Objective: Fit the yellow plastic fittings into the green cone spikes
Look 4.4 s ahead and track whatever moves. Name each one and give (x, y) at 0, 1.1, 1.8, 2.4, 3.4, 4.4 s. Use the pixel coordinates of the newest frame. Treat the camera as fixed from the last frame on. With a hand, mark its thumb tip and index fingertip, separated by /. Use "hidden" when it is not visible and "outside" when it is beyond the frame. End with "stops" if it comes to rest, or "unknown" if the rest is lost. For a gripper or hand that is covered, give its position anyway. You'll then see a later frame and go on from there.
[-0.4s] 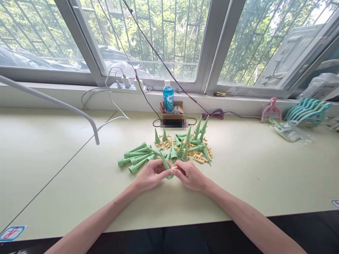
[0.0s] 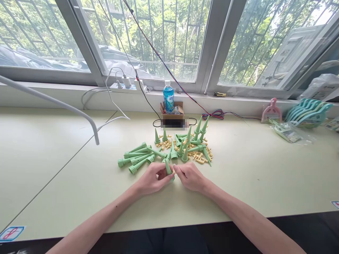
left hand: (174, 175)/(173, 177) (173, 170)/(171, 173) (174, 174)/(171, 176) (172, 168)/(172, 170) (174, 171)/(174, 173) (173, 166)/(171, 169)
right hand: (174, 167)/(183, 178) (174, 169)/(172, 173) (175, 168)/(181, 176) (171, 172)/(174, 174) (175, 165)/(184, 175) (174, 167)/(170, 166)

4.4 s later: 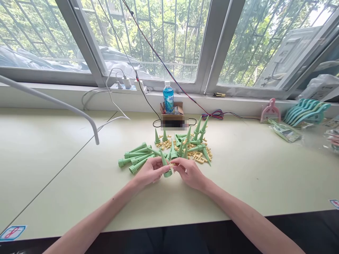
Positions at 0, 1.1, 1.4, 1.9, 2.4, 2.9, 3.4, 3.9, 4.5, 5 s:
green cone spike: (165, 165) (167, 165) (169, 163) (171, 168) (172, 167) (173, 158) (172, 166) (169, 164) (171, 165) (172, 168)
yellow plastic valve fitting: (172, 165) (173, 166) (175, 164) (177, 162) (176, 165) (180, 161) (176, 166) stops
left hand: (172, 166)/(171, 169) (172, 170)/(172, 170) (172, 168)/(173, 161) (172, 165)/(167, 176) (174, 172)/(168, 168) (170, 161)/(170, 174) (172, 170)/(174, 173) (172, 168)/(174, 165) (171, 162)/(167, 176) (173, 172)/(167, 169)
right hand: (173, 167)/(170, 166) (175, 165)/(180, 174) (176, 162)/(179, 170) (178, 161)/(177, 168) (177, 162)/(180, 171) (182, 160)/(180, 166) (178, 163)/(180, 171) stops

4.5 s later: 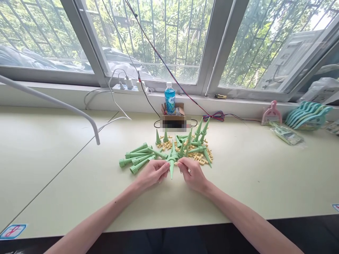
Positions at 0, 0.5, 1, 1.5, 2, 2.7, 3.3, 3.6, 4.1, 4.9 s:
green cone spike: (172, 166) (173, 169) (174, 158) (170, 168) (172, 164) (171, 162) (172, 170) (172, 168) (171, 163) (168, 167)
left hand: (171, 163)/(167, 177) (174, 173)/(168, 170) (171, 162)/(168, 168) (168, 162)/(169, 177) (174, 171)/(169, 172) (170, 159)/(170, 173) (174, 171)/(169, 172) (173, 170)/(170, 165) (170, 165)/(170, 160) (172, 164)/(173, 155)
right hand: (179, 163)/(181, 171) (179, 163)/(182, 173) (181, 161)/(181, 169) (178, 165)/(178, 173) (178, 164)/(183, 174) (178, 162)/(178, 169) (177, 163)/(180, 171) (177, 163)/(180, 172) (176, 162)/(176, 171) (174, 168)/(183, 174)

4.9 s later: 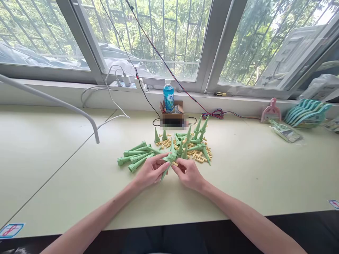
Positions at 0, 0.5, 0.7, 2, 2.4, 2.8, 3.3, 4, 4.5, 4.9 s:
left hand: (171, 162)/(172, 153) (170, 164)/(173, 153) (171, 163)/(173, 152) (171, 159)/(171, 149) (173, 168)/(176, 161) (173, 166)/(175, 164) (172, 167)/(175, 164) (172, 167)/(171, 168) (169, 165)/(162, 173) (172, 173)/(160, 181)
right hand: (173, 166)/(182, 172) (172, 167)/(180, 175) (172, 164)/(174, 173) (175, 157)/(176, 173) (176, 156)/(178, 173) (175, 159)/(178, 174) (175, 160)/(180, 174) (195, 143)/(199, 156) (197, 151)/(199, 155) (199, 155)/(198, 158)

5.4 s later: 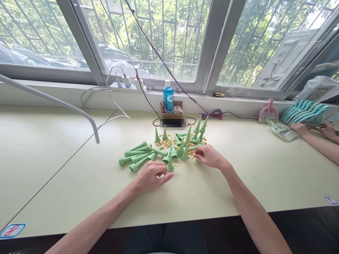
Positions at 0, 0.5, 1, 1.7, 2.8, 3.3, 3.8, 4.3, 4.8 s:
small yellow plastic pin: (193, 155) (183, 167) (178, 164) (179, 162) (178, 163) (177, 163) (176, 163) (176, 162) hidden
left hand: (172, 173)/(161, 180) (169, 162)/(166, 160) (170, 165)/(166, 169) (168, 164)/(163, 168) (170, 164)/(165, 168) (171, 163)/(171, 165) (172, 163)/(171, 164) (172, 163)/(172, 164) (173, 165)/(172, 167)
right hand: (195, 154)/(198, 159) (185, 168)/(187, 171) (180, 165)/(181, 170) (181, 159)/(181, 164) (175, 165)/(172, 164) (174, 164)/(174, 165) (174, 164)/(174, 165) (175, 162)/(175, 166) (174, 164)/(177, 173)

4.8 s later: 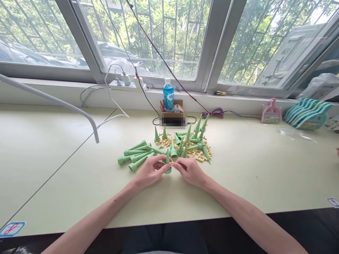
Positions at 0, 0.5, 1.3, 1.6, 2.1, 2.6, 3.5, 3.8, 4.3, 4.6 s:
green cone spike: (168, 162) (168, 162) (168, 161) (168, 161) (167, 161) (167, 160) (165, 169) (166, 170) stops
yellow plastic valve fitting: (172, 164) (173, 164) (173, 164) (174, 163) (173, 163) (173, 164) (173, 169) (173, 171) stops
small yellow plastic pin: hidden hidden hidden (177, 163) (177, 164) (177, 164) (176, 169) (176, 171) stops
left hand: (173, 164)/(172, 166) (172, 163)/(172, 165) (173, 165)/(171, 166) (172, 162)/(171, 165) (172, 163)/(172, 165) (172, 164)/(172, 163) (171, 170)/(172, 173) (171, 172)/(172, 175) stops
right hand: (174, 163)/(177, 172) (173, 165)/(176, 170) (174, 163)/(180, 172) (174, 165)/(176, 167) (174, 163)/(177, 170) (174, 166)/(174, 167) (175, 172)/(177, 173) (175, 174)/(178, 176) stops

